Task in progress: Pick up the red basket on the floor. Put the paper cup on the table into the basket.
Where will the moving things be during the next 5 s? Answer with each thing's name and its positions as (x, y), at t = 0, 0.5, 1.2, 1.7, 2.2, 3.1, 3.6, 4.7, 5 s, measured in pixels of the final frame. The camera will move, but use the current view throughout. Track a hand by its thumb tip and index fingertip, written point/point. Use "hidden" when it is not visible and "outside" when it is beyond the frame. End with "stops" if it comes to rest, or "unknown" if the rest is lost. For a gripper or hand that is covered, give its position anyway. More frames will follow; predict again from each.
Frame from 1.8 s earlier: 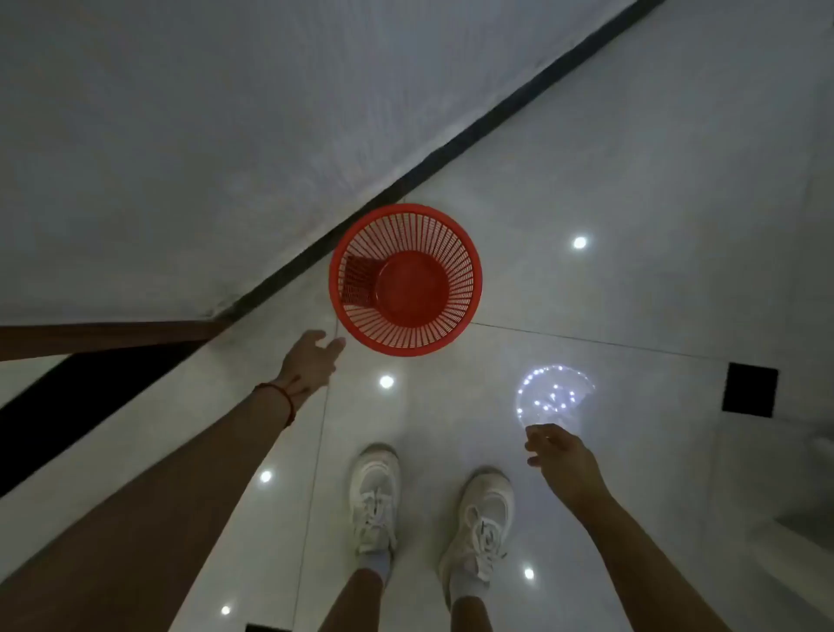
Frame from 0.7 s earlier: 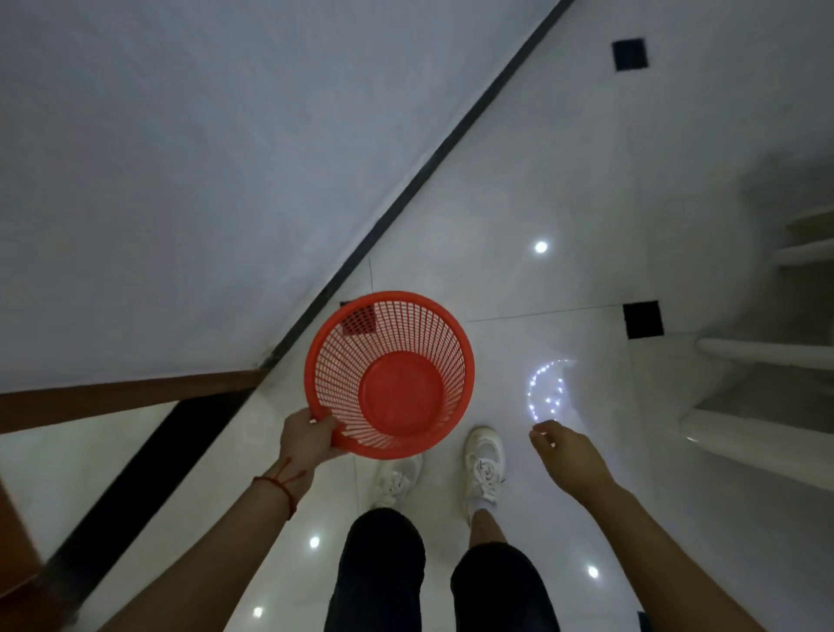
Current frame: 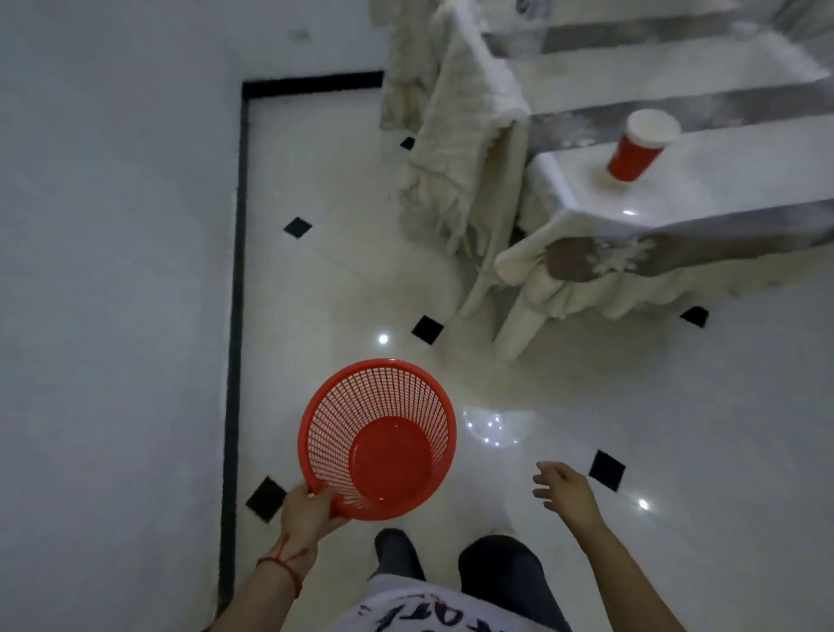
red plastic basket: (378, 439) (522, 394) (525, 276) (533, 260) (552, 263) (503, 376) (346, 407) (238, 155) (246, 90)
red paper cup: (641, 146) (641, 146) (641, 146) (636, 146) (638, 136) (505, 390) (373, 424) (265, 192) (258, 123)
left hand: (340, 489)/(343, 481) (489, 448)/(495, 450) (499, 321)/(501, 321) (510, 303)/(506, 302) (528, 308)/(529, 306) (506, 445)/(509, 441) (348, 466)/(336, 469) (222, 184)/(221, 192) (213, 100)/(211, 110)
right hand: (538, 467)/(533, 469) (716, 437)/(705, 439) (705, 135)/(710, 126) (634, 139)/(658, 102) (644, 129)/(654, 99) (562, 284)/(544, 270) (488, 338)/(491, 342) (379, 188)/(382, 197) (369, 164)/(364, 161)

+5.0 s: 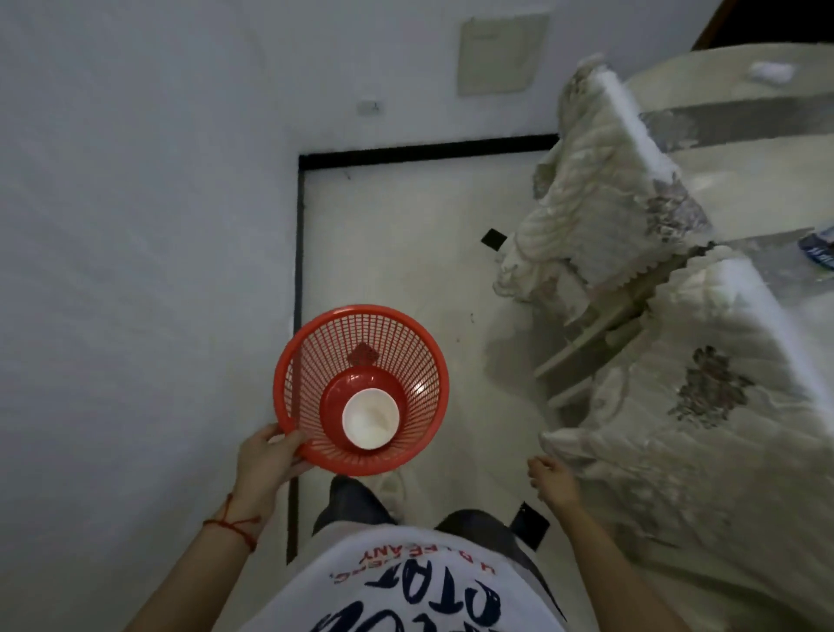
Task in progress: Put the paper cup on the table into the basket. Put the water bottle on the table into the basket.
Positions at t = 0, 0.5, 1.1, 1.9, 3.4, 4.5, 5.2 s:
red plastic basket: (361, 390) (450, 264) (520, 241) (545, 244) (428, 210) (349, 78) (420, 1)
red paper cup: (370, 418) (454, 294) (516, 270) (536, 269) (431, 229) (354, 94) (422, 16)
clear plastic water bottle: (818, 248) (818, 248) (818, 248) outside (405, 201) (341, 84) (411, 13)
left hand: (312, 425)/(304, 417) (402, 279)/(400, 280) (470, 240)/(473, 240) (492, 238)/(490, 239) (390, 237)/(389, 227) (316, 92)/(317, 92) (393, 10)/(395, 3)
right hand: (528, 461)/(526, 470) (558, 377)/(553, 378) outside outside (474, 163)/(480, 157) (449, 174)/(447, 180) (491, 101)/(488, 112)

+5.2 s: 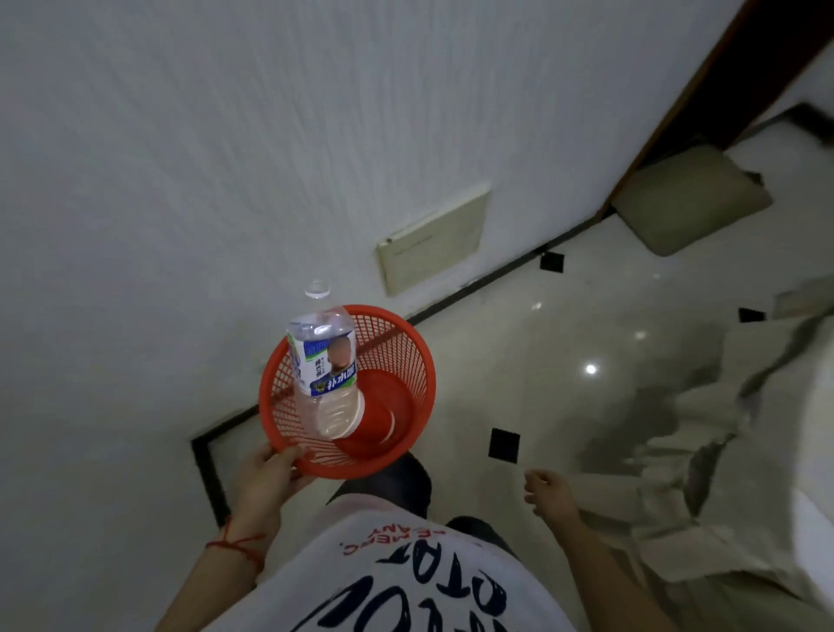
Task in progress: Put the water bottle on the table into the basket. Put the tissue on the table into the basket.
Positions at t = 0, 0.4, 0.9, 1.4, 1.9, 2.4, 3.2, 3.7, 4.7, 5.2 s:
red plastic basket: (348, 391) (481, 253) (629, 207) (727, 196) (799, 207) (813, 216) (784, 153) outside outside outside
red paper cup: (365, 421) (479, 278) (617, 229) (711, 212) (778, 216) (790, 220) (766, 161) (826, 133) outside outside
clear plastic water bottle: (325, 361) (480, 222) (637, 179) (745, 175) (831, 192) outside (803, 137) outside outside outside
long crumpled white tissue: outside outside outside outside outside outside (796, 173) outside outside outside
left hand: (305, 445)/(305, 435) (432, 263)/(437, 256) (584, 199)/(582, 203) (684, 178)/(686, 178) (759, 178)/(763, 179) (768, 186)/(781, 182) (742, 141)/(746, 140) (795, 112)/(798, 111) outside outside
right hand: (527, 476)/(522, 480) (567, 431)/(558, 441) (646, 376)/(642, 373) (783, 287)/(769, 287) outside outside outside (833, 236)/(818, 237) outside outside

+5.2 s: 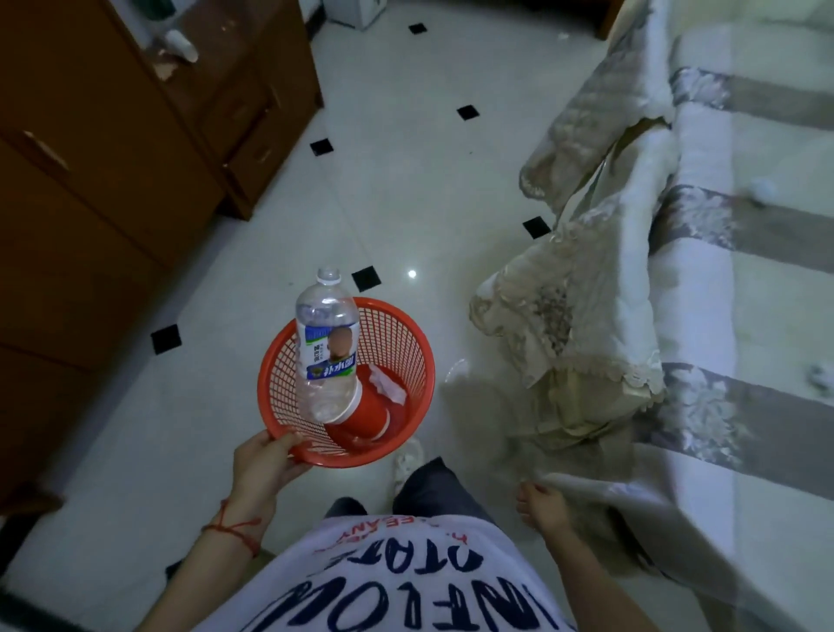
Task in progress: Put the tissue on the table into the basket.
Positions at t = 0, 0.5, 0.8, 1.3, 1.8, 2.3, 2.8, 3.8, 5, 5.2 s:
red plastic basket: (347, 382) (398, 305) (433, 283) (456, 288) (473, 288) (482, 289) (473, 281) (405, 160) (515, 123) (523, 129)
red paper cup: (361, 409) (410, 337) (442, 318) (463, 323) (481, 321) (490, 321) (480, 312) (398, 178) (513, 137) (522, 142)
clear plastic water bottle: (328, 347) (393, 268) (437, 248) (461, 253) (474, 251) (482, 251) (474, 245) (409, 131) (525, 99) (533, 106)
long crumpled white tissue: (387, 384) (439, 330) (470, 318) (489, 322) (503, 320) (509, 320) (503, 313) (431, 197) (531, 166) (539, 170)
small crumpled white tissue: (821, 378) (821, 378) (821, 378) (821, 378) (821, 378) (766, 364) (740, 231) (402, 204) (508, 156) (518, 161)
left hand: (302, 433)/(302, 422) (350, 334)/(352, 327) (385, 300)/(388, 295) (408, 306)/(413, 298) (425, 305)/(426, 296) (434, 305)/(436, 296) (424, 298)/(425, 289) (358, 174)/(362, 168) (473, 116)/(478, 115) (481, 122)/(486, 121)
right hand: (526, 493)/(528, 497) (523, 443)/(520, 447) (566, 439)/(558, 435) (787, 386)/(784, 385) (804, 366)/outside (765, 360)/(768, 354) (730, 220)/(740, 214) (434, 143)/(444, 142) (746, 158)/(773, 165) (745, 182)/(775, 184)

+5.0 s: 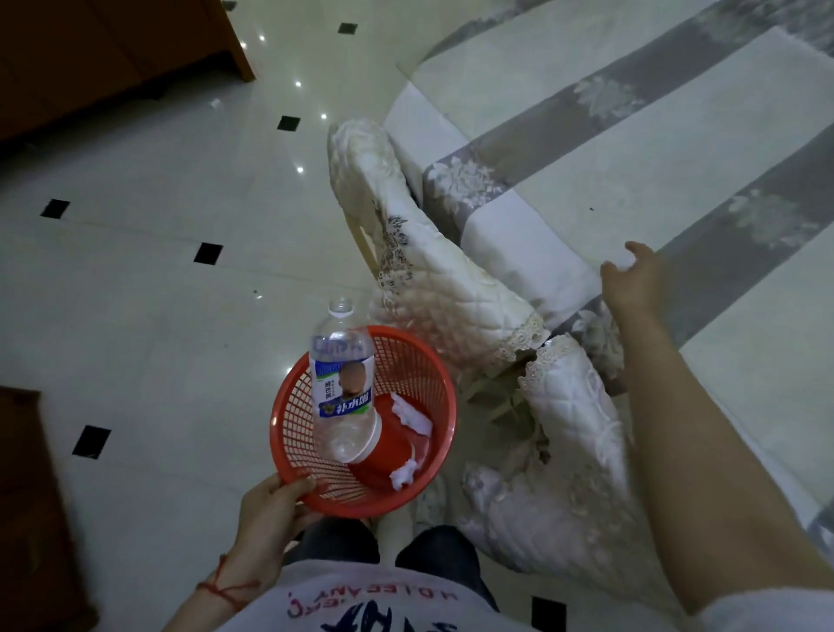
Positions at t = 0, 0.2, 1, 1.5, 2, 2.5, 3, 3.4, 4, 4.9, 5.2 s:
red plastic basket: (364, 422) (379, 419) (373, 403) (232, 418) (101, 402) (84, 259) (90, 132) (159, 33) outside outside outside
red paper cup: (380, 443) (396, 437) (391, 429) (250, 444) (108, 425) (99, 278) (104, 149) (163, 49) outside outside outside
clear plastic water bottle: (344, 382) (359, 380) (350, 366) (209, 380) (70, 373) (57, 238) (71, 111) (150, 10) outside outside outside
long crumpled white tissue: (410, 414) (424, 408) (418, 395) (270, 391) (124, 386) (114, 254) (121, 132) (181, 38) outside outside outside
small crumpled white tissue: (403, 474) (418, 468) (415, 456) (262, 471) (120, 443) (113, 284) (117, 151) (165, 51) outside outside outside
crumpled white tissue wad: (623, 259) (619, 266) (536, 220) (239, 404) (149, 403) (134, 267) (137, 146) (189, 55) outside outside outside
left hand: (315, 480)/(319, 468) (333, 476)/(335, 465) (328, 464)/(328, 451) (189, 483)/(186, 471) (64, 467)/(51, 457) (56, 306)/(47, 300) (61, 160)/(61, 159) (123, 49)/(125, 47) outside outside outside
right hand: (605, 264)/(624, 245) (613, 272)/(630, 248) (528, 221)/(520, 211) (226, 421)/(224, 369) (200, 341)/(213, 317) (292, 296)/(286, 299) (262, 161)/(263, 165) (296, 142)/(285, 136) (380, 55)/(380, 70) (488, 0)/outside outside

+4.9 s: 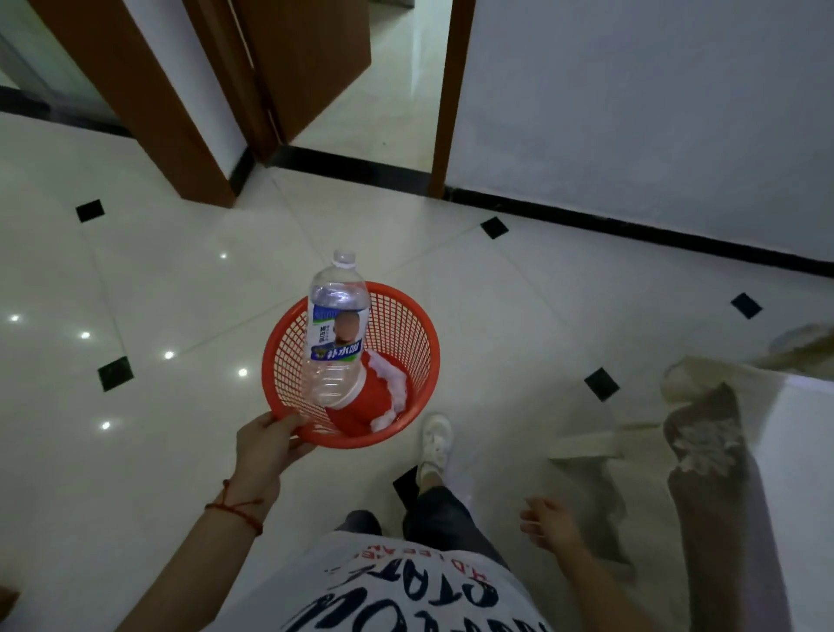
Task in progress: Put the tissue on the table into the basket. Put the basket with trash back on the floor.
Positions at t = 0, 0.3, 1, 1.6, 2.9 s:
red plastic basket: (351, 365) (398, 258) (430, 117) (477, 72) (475, 196)
red paper cup: (361, 396) (406, 283) (436, 134) (478, 86) (475, 202)
clear plastic water bottle: (336, 330) (388, 228) (424, 96) (475, 55) (476, 186)
long crumpled white tissue: (384, 367) (426, 262) (454, 124) (494, 80) (485, 197)
small crumpled white tissue: (383, 421) (426, 303) (451, 149) (491, 99) (479, 210)
crumpled white tissue wad: (397, 390) (437, 281) (461, 137) (499, 89) (488, 203)
left hand: (304, 416)/(304, 408) (365, 291)/(364, 290) (407, 131)/(403, 134) (452, 83)/(452, 80) (460, 201)/(456, 203)
right hand: (531, 507)/(525, 515) (546, 377)/(541, 388) (548, 205)/(543, 216) (562, 166)/(556, 178) (518, 221)/(515, 222)

